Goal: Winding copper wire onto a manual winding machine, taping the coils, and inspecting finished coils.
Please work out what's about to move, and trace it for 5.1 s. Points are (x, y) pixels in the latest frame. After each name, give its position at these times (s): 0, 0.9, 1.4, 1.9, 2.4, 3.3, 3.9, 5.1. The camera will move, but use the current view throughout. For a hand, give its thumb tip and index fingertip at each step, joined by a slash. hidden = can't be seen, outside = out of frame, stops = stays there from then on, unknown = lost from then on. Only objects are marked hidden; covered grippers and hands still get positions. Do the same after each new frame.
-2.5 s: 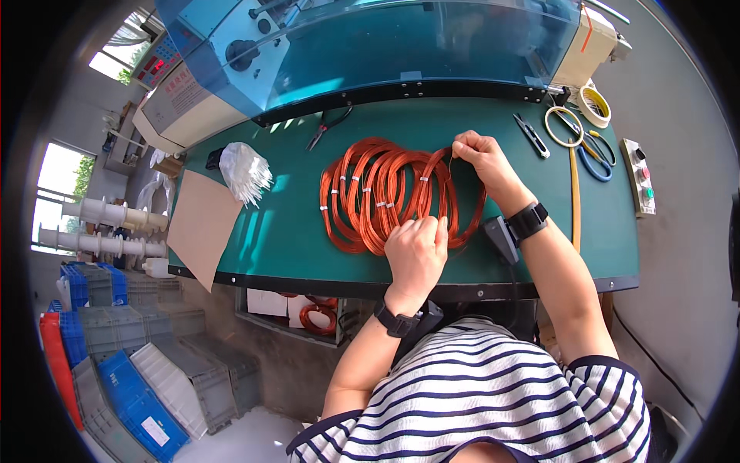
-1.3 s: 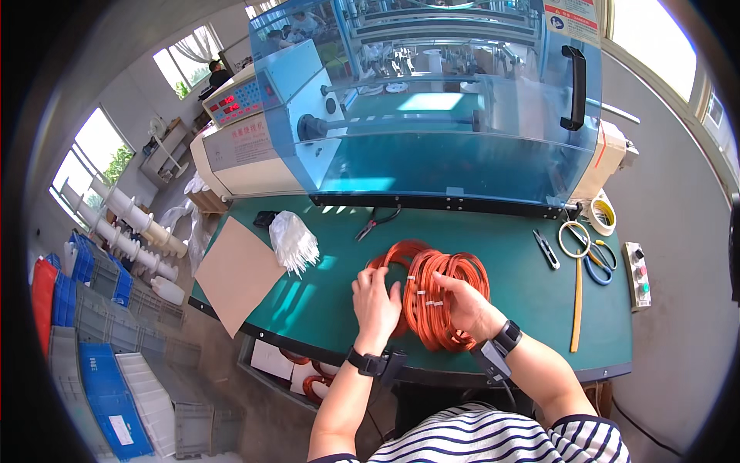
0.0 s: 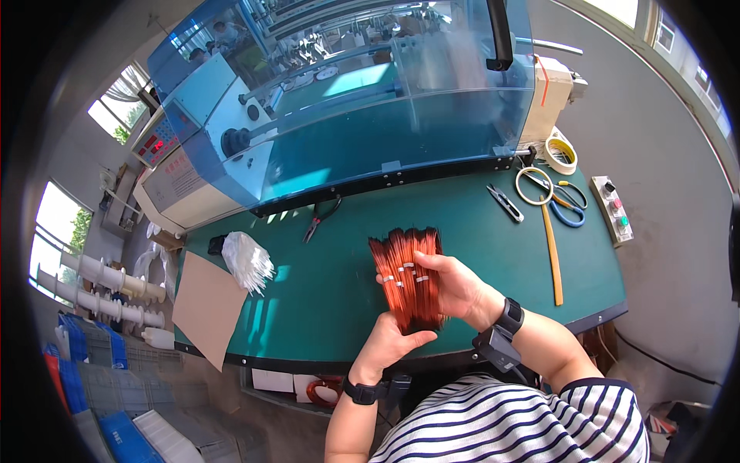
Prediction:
bundle of copper wire coils: (408, 279) (373, 264) (370, 266) (361, 268) (354, 274) stops
blue transparent machine cover: (341, 69) (341, 69) (341, 69) (341, 69) (307, 53) (219, 23) stops
flat yellow stick: (553, 255) (553, 255) (553, 255) (553, 255) (553, 255) (550, 231) (599, 149) outside
left hand: (436, 331)/(433, 311) (397, 298)/(387, 290) (391, 316)/(380, 293) (372, 319)/(354, 297) (381, 42)/(349, 33) (402, 20)/(400, 29) (400, 34)/(402, 35) (287, 60)/(291, 55)
right hand: (417, 249)/(388, 258) (572, 221)/(579, 210) (609, 221)/(617, 205) (538, 149)/(549, 109) (459, 196)/(457, 165) (554, 252)/(551, 241) (607, 131)/(609, 135) outside

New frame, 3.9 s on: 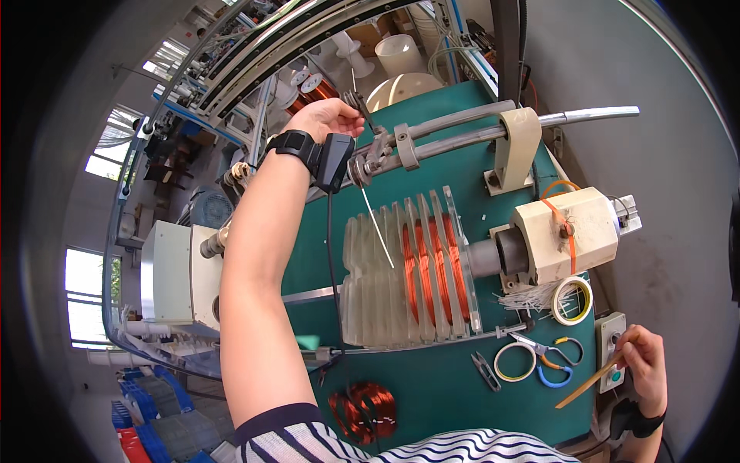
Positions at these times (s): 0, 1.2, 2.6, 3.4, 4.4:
blue transparent machine cover: (127, 272) (127, 272) (240, 339) (243, 354) (273, 387)
flat yellow stick: (590, 381) (353, 65) hidden (618, 399) (520, 420)
left hand: (354, 111)/(358, 108) (234, 395)/(230, 375) (458, 459)/(424, 395) outside/(390, 449) unknown
right hand: (623, 344)/(620, 352) (389, 18)/(385, 27) (619, 350)/(623, 335) (605, 342)/(607, 339) unknown

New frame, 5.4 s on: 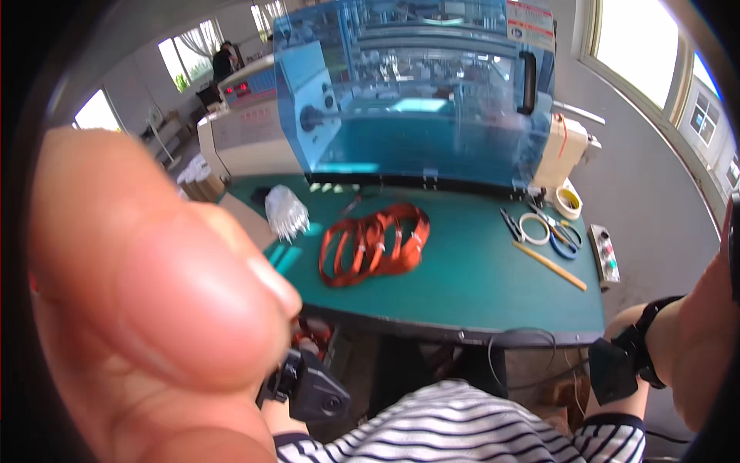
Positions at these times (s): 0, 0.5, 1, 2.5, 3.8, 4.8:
bundle of copper wire coils: (375, 244) (375, 244) (386, 243) (403, 252) (398, 255) (406, 260)

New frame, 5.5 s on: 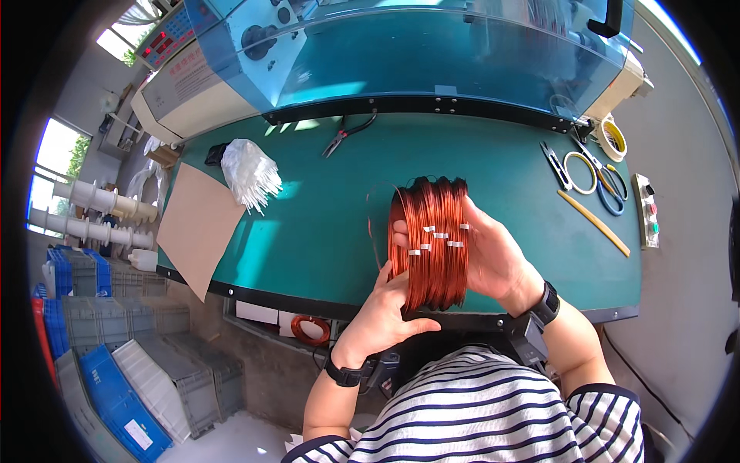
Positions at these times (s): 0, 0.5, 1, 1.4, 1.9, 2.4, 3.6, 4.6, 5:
bundle of copper wire coils: (430, 243) (422, 266) (253, 444) (248, 361) (260, 318) (254, 320) (278, 293) stops
left hand: (441, 325)/(439, 283) (453, 314)/(452, 299) (342, 365)/(348, 345) (270, 347)/(269, 343) (278, 319)/(279, 318) (290, 315)/(280, 320) (378, 322)/(374, 314) (465, 218)/(471, 215) (468, 217)/(474, 215)
right hand: (466, 191)/(412, 206) (437, 237)/(413, 222) (326, 385)/(305, 381) (317, 306)/(271, 285) (342, 308)/(299, 290) (330, 307)/(285, 291) (408, 302)/(390, 276) (534, 229)/(528, 225) (535, 226)/(530, 220)

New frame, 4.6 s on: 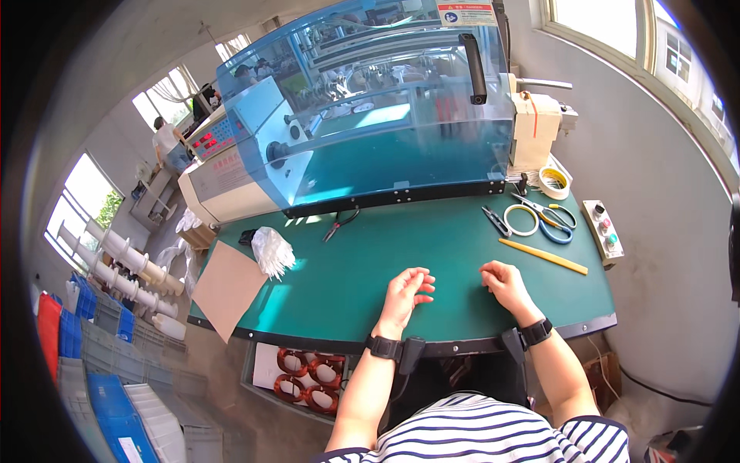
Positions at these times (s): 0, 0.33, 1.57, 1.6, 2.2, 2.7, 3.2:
left hand: (421, 274)/(428, 272) (424, 273)/(430, 272) (436, 279)/(443, 279) (436, 279)/(443, 279) (433, 278)/(441, 277) (436, 273)/(450, 267) outside
right hand: (484, 275)/(481, 274) (485, 272)/(482, 270) (489, 275)/(486, 276) (489, 275)/(486, 276) (490, 274)/(486, 275) (570, 244)/(560, 172) (109, 356)/(99, 178)

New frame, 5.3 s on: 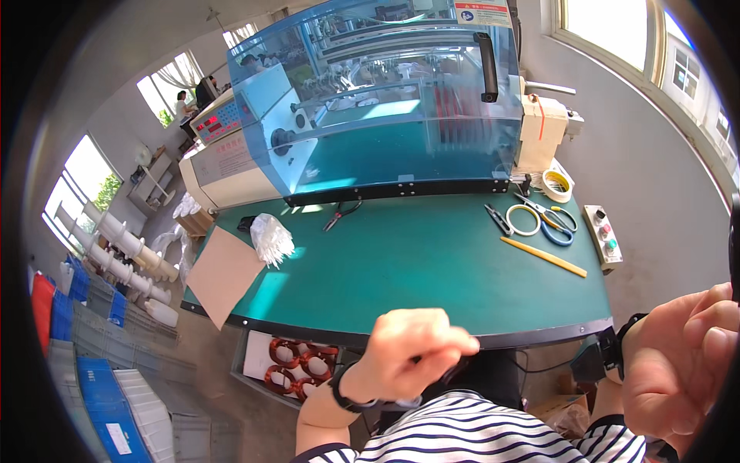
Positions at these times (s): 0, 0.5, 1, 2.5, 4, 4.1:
left hand: (456, 348)/(468, 346) (410, 256)/(418, 255) (405, 254)/(412, 252) (401, 260)/(406, 263) stops

